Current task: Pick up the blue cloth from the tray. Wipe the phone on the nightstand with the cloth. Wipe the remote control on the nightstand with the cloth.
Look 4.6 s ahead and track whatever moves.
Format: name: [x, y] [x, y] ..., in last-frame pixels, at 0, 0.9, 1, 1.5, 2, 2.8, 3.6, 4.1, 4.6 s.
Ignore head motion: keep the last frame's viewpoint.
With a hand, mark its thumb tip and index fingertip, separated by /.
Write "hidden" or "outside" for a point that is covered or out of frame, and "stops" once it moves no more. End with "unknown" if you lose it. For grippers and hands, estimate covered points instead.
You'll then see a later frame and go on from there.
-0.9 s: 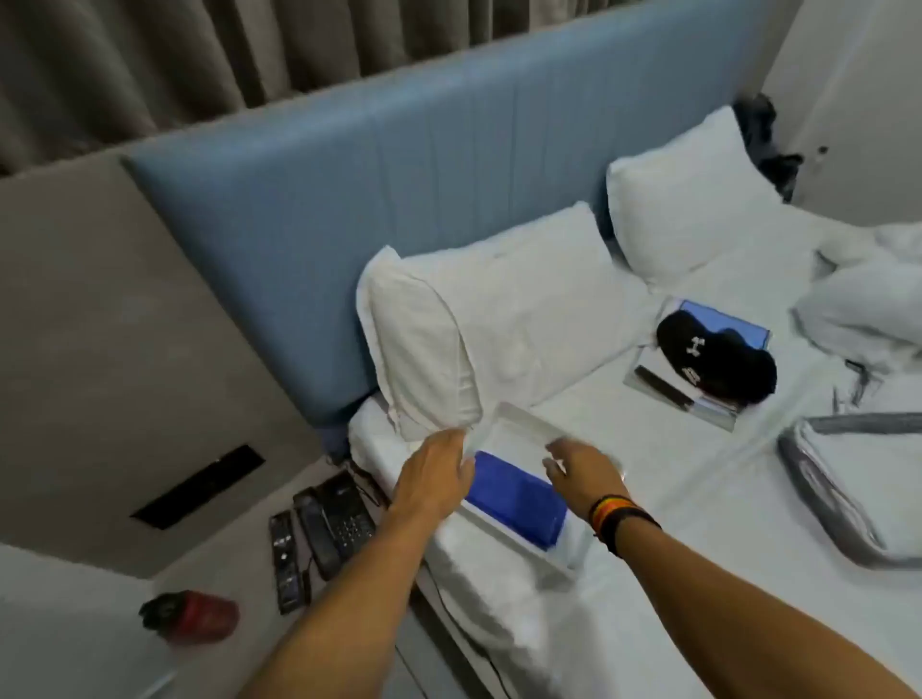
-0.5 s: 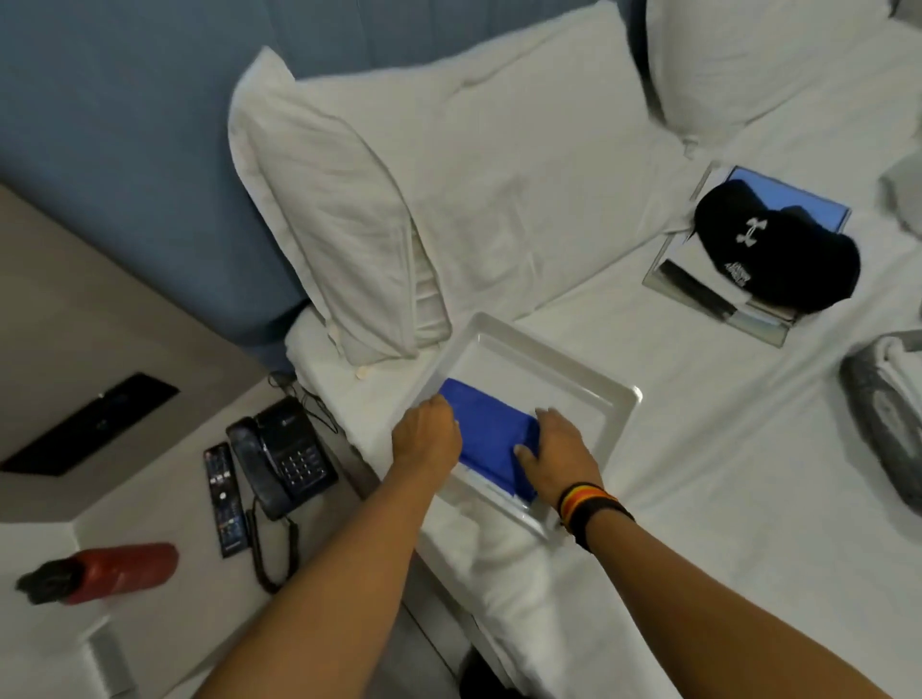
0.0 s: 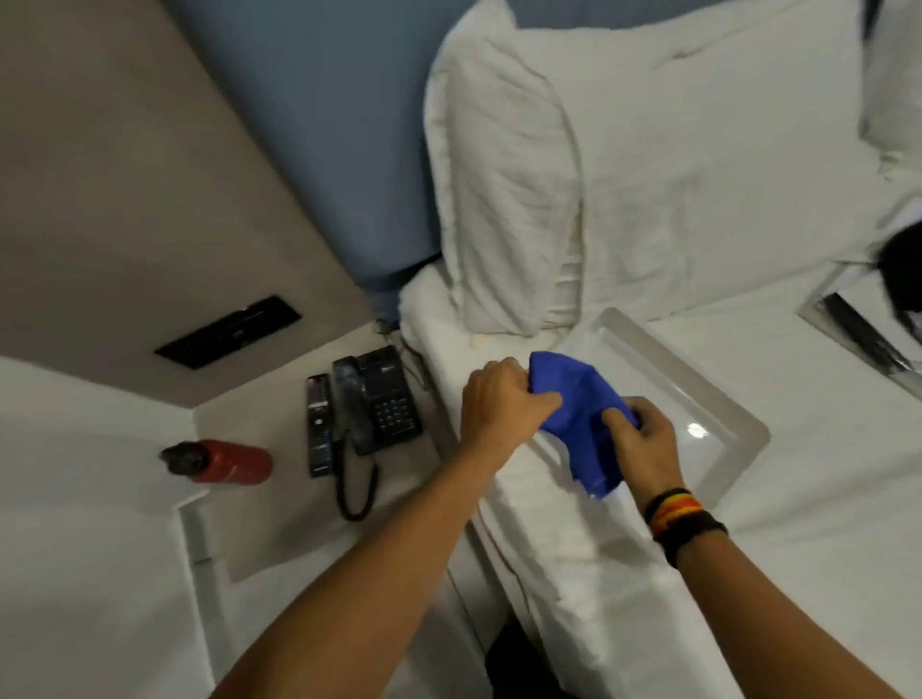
blue cloth: [579, 415] [342, 385] [333, 385] [343, 400] [392, 456] [398, 427] [387, 405] [359, 409] [317, 400]
left hand: [551, 399]/[528, 398] [322, 403]/[331, 397] [333, 414]/[340, 406] [334, 417]/[343, 408] [327, 408]/[332, 402] [359, 426]/[343, 386] [361, 426]/[343, 384] [327, 450]/[302, 444] [312, 451]/[306, 451]
right hand: [604, 416]/[602, 424] [362, 391]/[377, 374] [337, 379]/[352, 351] [339, 399]/[328, 373] [402, 492]/[367, 470] [419, 469]/[387, 428] [402, 444]/[376, 405] [379, 400]/[368, 373] [333, 381]/[327, 357]

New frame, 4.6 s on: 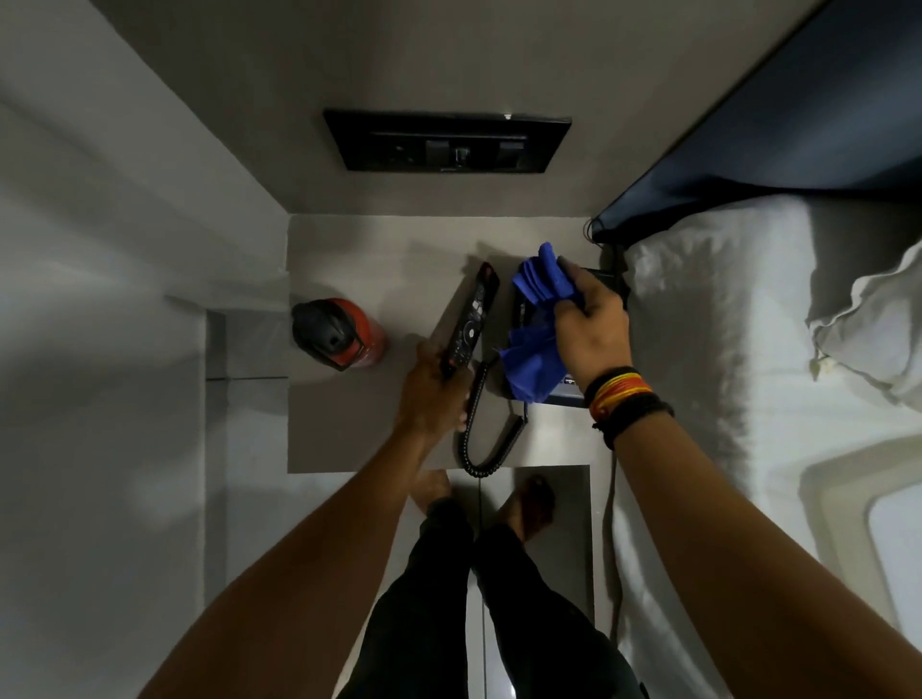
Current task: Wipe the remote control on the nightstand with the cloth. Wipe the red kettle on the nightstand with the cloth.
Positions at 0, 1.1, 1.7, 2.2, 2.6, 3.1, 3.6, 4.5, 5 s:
blue cloth: [537, 329] [487, 405] [512, 435] [519, 410] [510, 483] [568, 486] [494, 423] [430, 442] [507, 401]
black remote control: [470, 323] [503, 361] [513, 367] [532, 351] [484, 371] [457, 321] stops
left hand: [465, 373]/[454, 367] [425, 389]/[471, 389] [426, 386]/[510, 392] [442, 371]/[512, 370] [464, 386]/[493, 406] [437, 384]/[430, 373] [373, 325]/[335, 281] [280, 248]/[283, 281] [355, 305]/[329, 278]
right hand: [568, 309]/[563, 261] [500, 474]/[470, 416] [544, 468]/[507, 421] [539, 468]/[503, 414] [547, 485]/[500, 463] [557, 447]/[558, 426] [502, 402]/[493, 395] [460, 488]/[409, 453] [529, 396]/[522, 389]

